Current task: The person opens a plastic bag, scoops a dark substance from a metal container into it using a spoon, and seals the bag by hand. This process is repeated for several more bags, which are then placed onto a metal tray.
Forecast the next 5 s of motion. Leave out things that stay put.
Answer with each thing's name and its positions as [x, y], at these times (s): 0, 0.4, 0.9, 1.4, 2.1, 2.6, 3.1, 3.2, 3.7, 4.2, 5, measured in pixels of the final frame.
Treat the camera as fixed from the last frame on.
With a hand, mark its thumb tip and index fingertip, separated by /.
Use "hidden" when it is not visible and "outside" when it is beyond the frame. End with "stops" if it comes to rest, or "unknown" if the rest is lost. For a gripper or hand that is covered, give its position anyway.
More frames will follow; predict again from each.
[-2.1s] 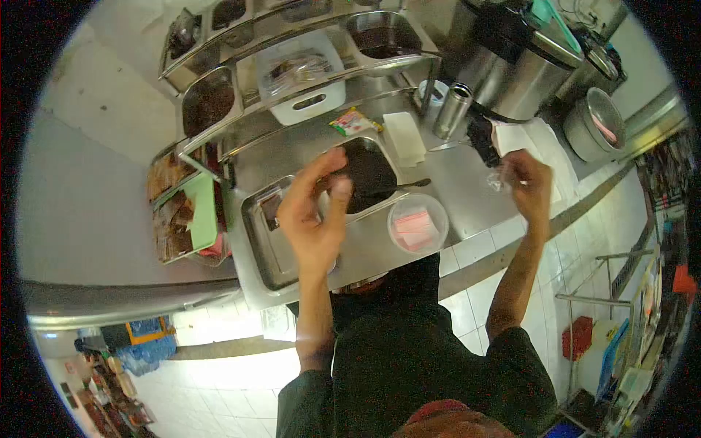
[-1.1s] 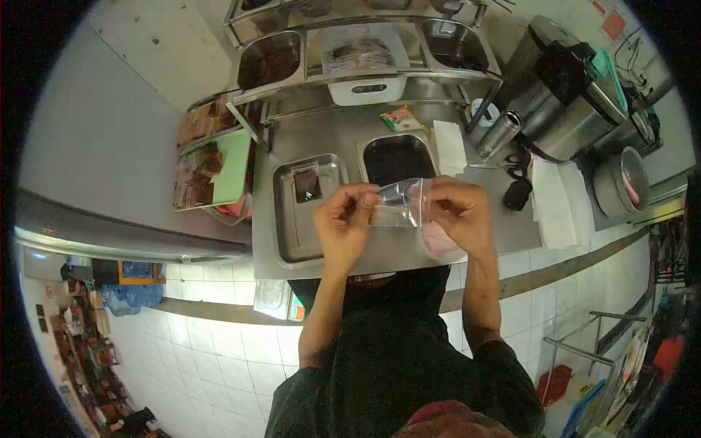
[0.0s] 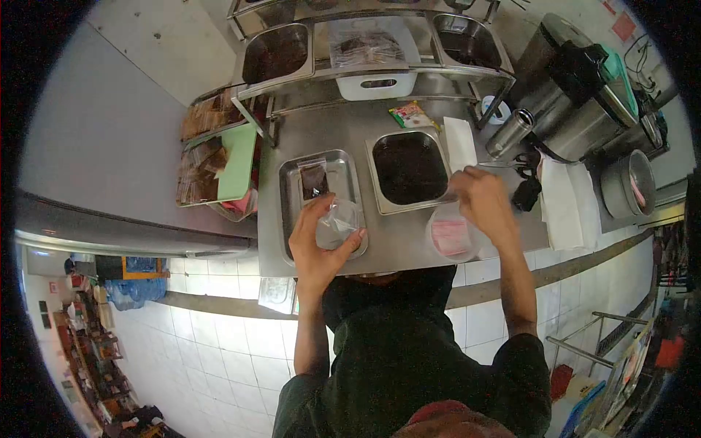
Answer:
long black spoon: [440, 197] [440, 189] [450, 174] [461, 160] [481, 138] [489, 132] [491, 135] [491, 136] [480, 149] [486, 141] hidden
small clear zip bag: [338, 223] [342, 219] [360, 194] [374, 169] [415, 153] [416, 151] [419, 147] [419, 146] [420, 144] [419, 147] [409, 144]
left hand: [359, 231]/[333, 199] [363, 226]/[338, 195] [383, 204]/[359, 168] [395, 175]/[361, 138] [437, 162]/[399, 113] [438, 160]/[403, 107] [445, 156]/[403, 105] [444, 156]/[403, 105] [443, 153]/[403, 105] [440, 157]/[403, 107] [429, 157]/[377, 109]
right hand: [456, 189]/[457, 182] [458, 186]/[461, 191] [481, 180]/[480, 192] [500, 175]/[498, 182] [528, 147]/[527, 160] [539, 148]/[539, 158] [544, 159]/[546, 157] [542, 163]/[546, 159] [531, 173]/[534, 167] [533, 164]/[534, 168] [434, 177]/[444, 154]

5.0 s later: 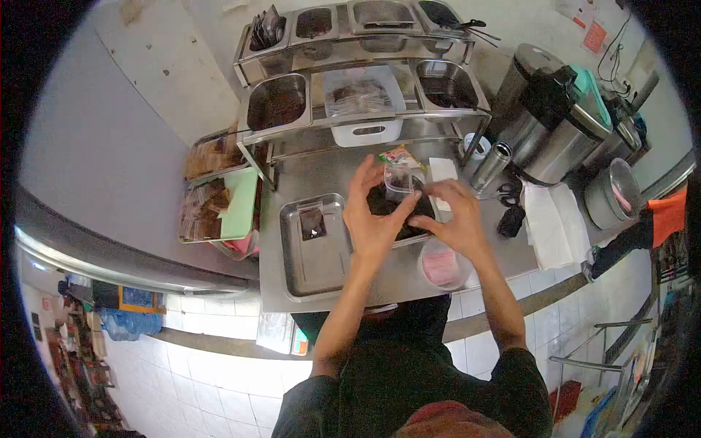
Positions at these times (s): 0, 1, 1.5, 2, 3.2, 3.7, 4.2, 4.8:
small clear zip bag: [396, 185] [390, 215] [390, 227] [358, 238] hidden [309, 226] stops
small clear zip bag: hidden hidden hidden hidden hidden [435, 259] [414, 245] [387, 244]
left hand: [415, 195]/[368, 156] [380, 209]/[381, 204] [381, 220]/[379, 219] [356, 230]/[353, 228] [339, 215]/[335, 204] [427, 271]/[424, 263] [398, 258]/[398, 252] [394, 265]/[390, 265]
right hand: [420, 213]/[428, 192] [393, 210]/[395, 203] [386, 225]/[391, 221] [369, 230]/[370, 226] [449, 264]/[447, 259] [445, 267]/[446, 260] [417, 267]/[415, 260] [400, 269]/[395, 256]

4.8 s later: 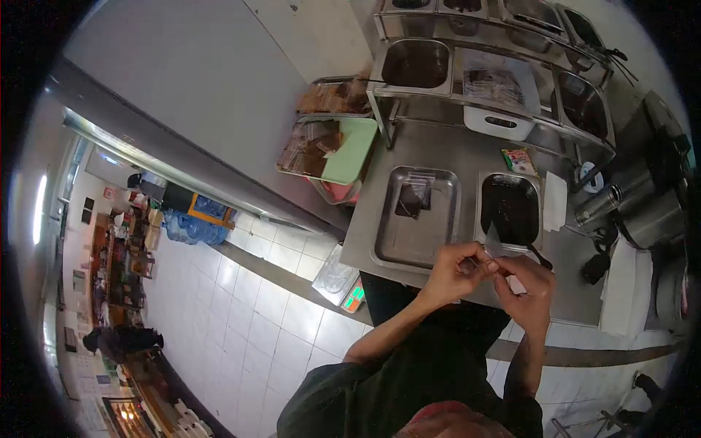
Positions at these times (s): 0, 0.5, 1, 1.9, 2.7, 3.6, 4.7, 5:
long black spoon: [530, 247] [530, 247] hidden hidden [514, 243] [532, 220] [546, 235] [573, 210]
small clear zip bag: [494, 243] [496, 263] [499, 237] [504, 265] [456, 234] [451, 229] [478, 193] [499, 194]
left hand: [492, 266]/[488, 265] [489, 275]/[490, 271] [496, 255]/[492, 248] [501, 281]/[521, 244] [462, 247]/[463, 210] [460, 239]/[457, 204] [488, 207]/[465, 151] [508, 207]/[487, 148]
right hand: [497, 273]/[499, 259] [502, 262]/[507, 246] [514, 247]/[514, 240] [511, 278]/[516, 263] [517, 257]/[530, 249] [550, 237]/[550, 230] [561, 248]/[559, 251] [600, 232]/[596, 239]

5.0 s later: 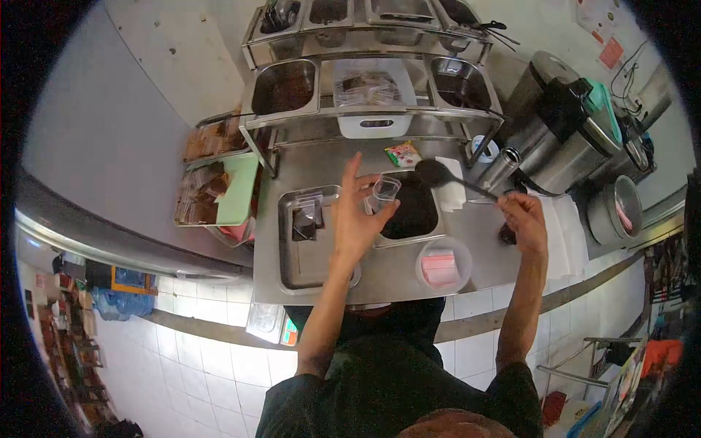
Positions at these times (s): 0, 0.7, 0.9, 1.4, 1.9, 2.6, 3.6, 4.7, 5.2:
long black spoon: [466, 185] [472, 180] [477, 178] [475, 185] [467, 189] [463, 193] hidden hidden [442, 224]
small clear zip bag: [381, 194] [410, 191] [410, 191] [410, 190] [411, 190] [409, 191] [404, 189] [392, 213] [346, 226]
left hand: [395, 204]/[358, 154] [426, 203]/[389, 149] [429, 203]/[391, 148] [429, 202]/[390, 149] [430, 201]/[392, 150] [428, 201]/[389, 149] [417, 201]/[368, 149] [385, 210]/[388, 206] [324, 215]/[332, 215]
right hand: [502, 196]/[500, 204] [511, 191]/[513, 196] [516, 188]/[517, 190] [512, 199]/[516, 196] [508, 208]/[513, 200] [506, 212]/[508, 207] [425, 216]/[432, 197] [394, 211]/[397, 206] [362, 222]/[379, 222]

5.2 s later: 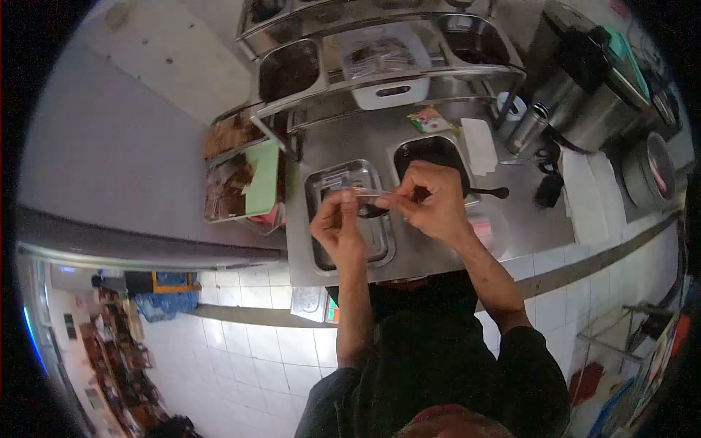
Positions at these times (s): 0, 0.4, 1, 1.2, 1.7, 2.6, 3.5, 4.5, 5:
long black spoon: [475, 191] [475, 191] [475, 191] [475, 191] [475, 191] [475, 191] [475, 191] [475, 191] [455, 181]
small clear zip bag: [371, 204] [356, 185] stops
small clear zip bag: hidden hidden [489, 222] [484, 229] [460, 209] [439, 223] [434, 210] [407, 228] [370, 222]
left hand: [346, 194]/[355, 194] [327, 168]/[322, 161] [407, 194]/[401, 177] [457, 231]/[460, 222] [471, 237]/[473, 222] [436, 229]/[434, 228] [412, 207]/[388, 169] [421, 237]/[409, 200] [386, 230]/[364, 197]
right hand: [387, 198]/[405, 196] [484, 211]/[490, 206] [499, 225]/[503, 220] [507, 231]/[508, 226] [486, 227]/[485, 220] [447, 225]/[446, 224] [458, 223]/[453, 202] [484, 178]/[493, 165] [465, 181]/[471, 179]

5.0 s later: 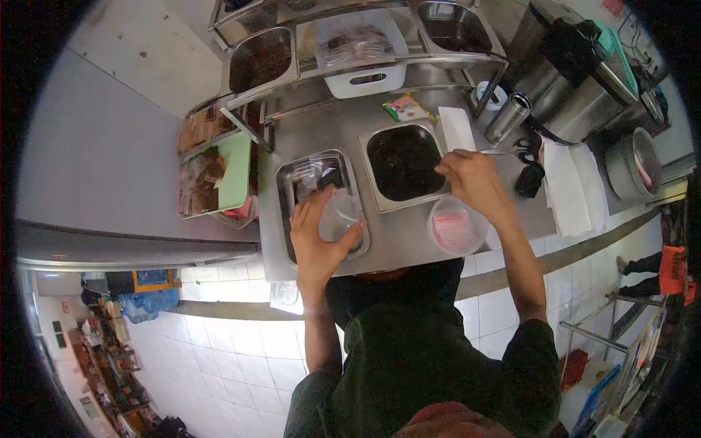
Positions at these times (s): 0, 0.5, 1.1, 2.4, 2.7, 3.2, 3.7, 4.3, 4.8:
long black spoon: [430, 171] [444, 183] [453, 170] [464, 124] [466, 124] [468, 129] [460, 135] [462, 137] [472, 125]
small clear zip bag: [341, 215] [350, 207] [356, 173] [398, 150] [399, 148] [401, 145] stops
left hand: [358, 223]/[334, 189] [367, 215]/[345, 182] [375, 184]/[348, 156] [421, 154]/[390, 127] [421, 154]/[391, 127] [420, 151]/[391, 121] stops
right hand: [440, 171]/[447, 169] [459, 174]/[460, 184] [474, 174]/[475, 181] [511, 137]/[514, 141] [515, 137]/[518, 139] [514, 146]/[522, 141] [512, 159]/[519, 147] [511, 159]/[518, 153] [516, 141]/[518, 145]

